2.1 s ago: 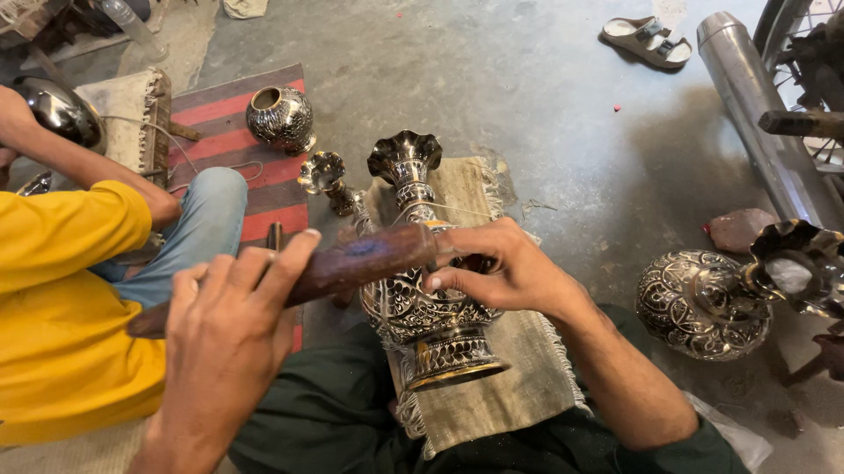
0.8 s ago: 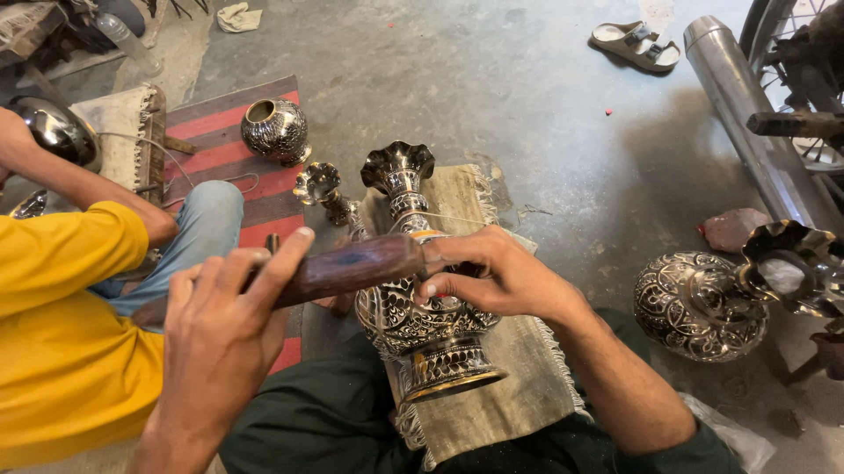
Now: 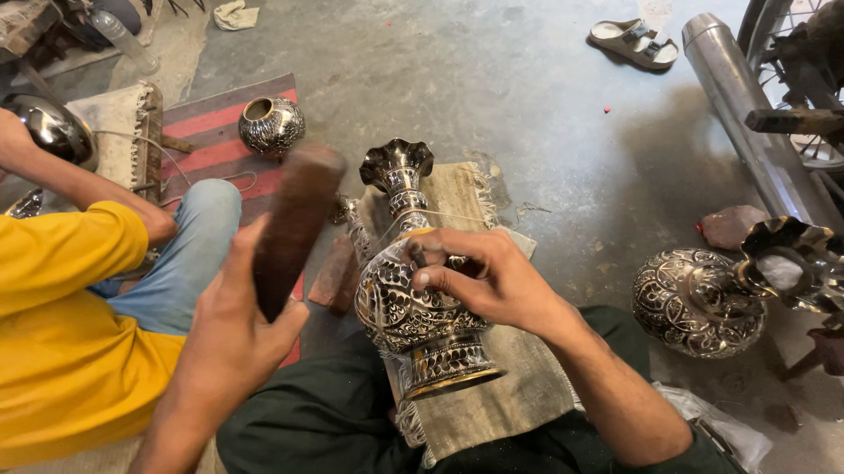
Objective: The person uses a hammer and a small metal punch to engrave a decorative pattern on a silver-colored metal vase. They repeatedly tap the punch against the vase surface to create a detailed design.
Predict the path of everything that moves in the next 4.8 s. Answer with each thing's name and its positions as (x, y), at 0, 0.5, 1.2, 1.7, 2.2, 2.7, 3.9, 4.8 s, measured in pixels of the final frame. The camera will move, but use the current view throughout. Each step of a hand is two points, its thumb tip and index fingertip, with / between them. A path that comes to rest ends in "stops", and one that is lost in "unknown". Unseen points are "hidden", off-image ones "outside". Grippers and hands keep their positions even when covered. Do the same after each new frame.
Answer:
dark wooden mallet stick: (285, 250) (259, 270) (369, 419) (387, 406) (387, 406) (387, 406) (291, 379) (276, 299)
small metal punch: (419, 259) (405, 265) (473, 209) (514, 223) (511, 216) (517, 220) (430, 269) (433, 266)
large engraved silver vase with fluted rim: (419, 286) (419, 286) (419, 286) (426, 284) (428, 281) (436, 283) (423, 282) (423, 282)
left hand: (299, 301)/(280, 217) (287, 310)/(282, 232) (378, 434)/(365, 378) (327, 276)/(333, 247) (348, 276)/(371, 258) (360, 318)/(370, 306) (338, 410)/(307, 347) (307, 330)/(303, 236)
right hand: (418, 277)/(405, 251) (414, 288)/(400, 262) (456, 239)/(469, 212) (497, 203)/(501, 237) (492, 190)/(505, 227) (509, 217)/(502, 216) (426, 284)/(419, 268) (429, 278)/(427, 262)

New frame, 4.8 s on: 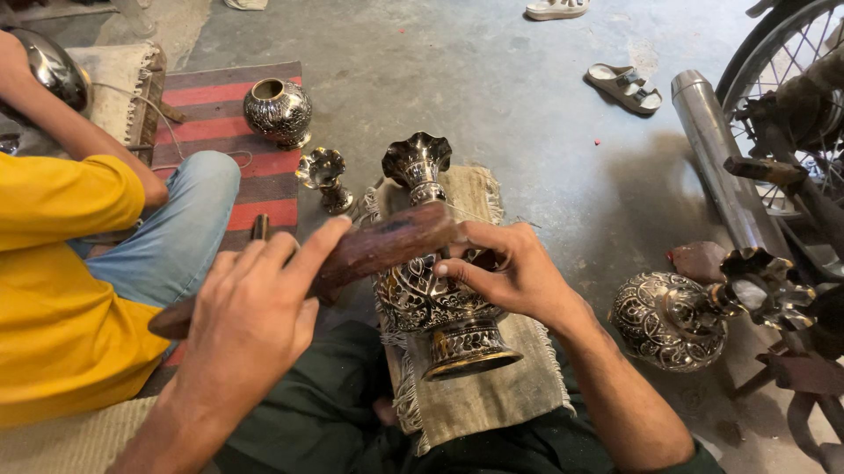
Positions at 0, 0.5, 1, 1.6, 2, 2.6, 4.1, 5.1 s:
dark wooden mallet stick: (314, 267) (338, 255) (313, 264) (322, 258) (327, 248) (330, 237) (324, 257) (326, 250)
left hand: (321, 306)/(334, 213) (322, 298)/(340, 217) (321, 291)/(335, 216) (325, 286)/(331, 209) (317, 273)/(326, 200) (325, 274)/(328, 192) (323, 313)/(309, 244) (319, 288)/(329, 206)

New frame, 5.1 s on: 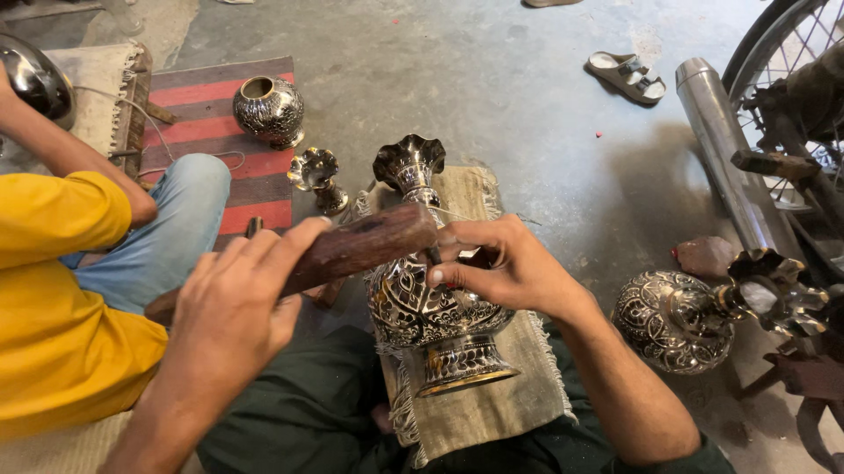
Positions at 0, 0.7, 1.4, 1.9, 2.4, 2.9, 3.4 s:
dark wooden mallet stick: (310, 261) (322, 250) (305, 236) (322, 249) (314, 225) (310, 248) (282, 302)
small metal punch: (437, 263) (437, 262) (435, 259) (437, 256) (437, 246) (418, 253) (494, 220)
left hand: (308, 297)/(316, 212) (318, 285)/(308, 208) (316, 281)/(318, 210) (312, 278)/(310, 199) (313, 280)/(299, 192) (301, 282)/(301, 203) (288, 344)/(274, 283)
right hand: (435, 276)/(425, 259) (435, 276)/(436, 273) (434, 274)/(426, 265) (432, 274)/(427, 269) (432, 257)/(435, 263) (417, 270)/(409, 260) (476, 220)/(478, 225)

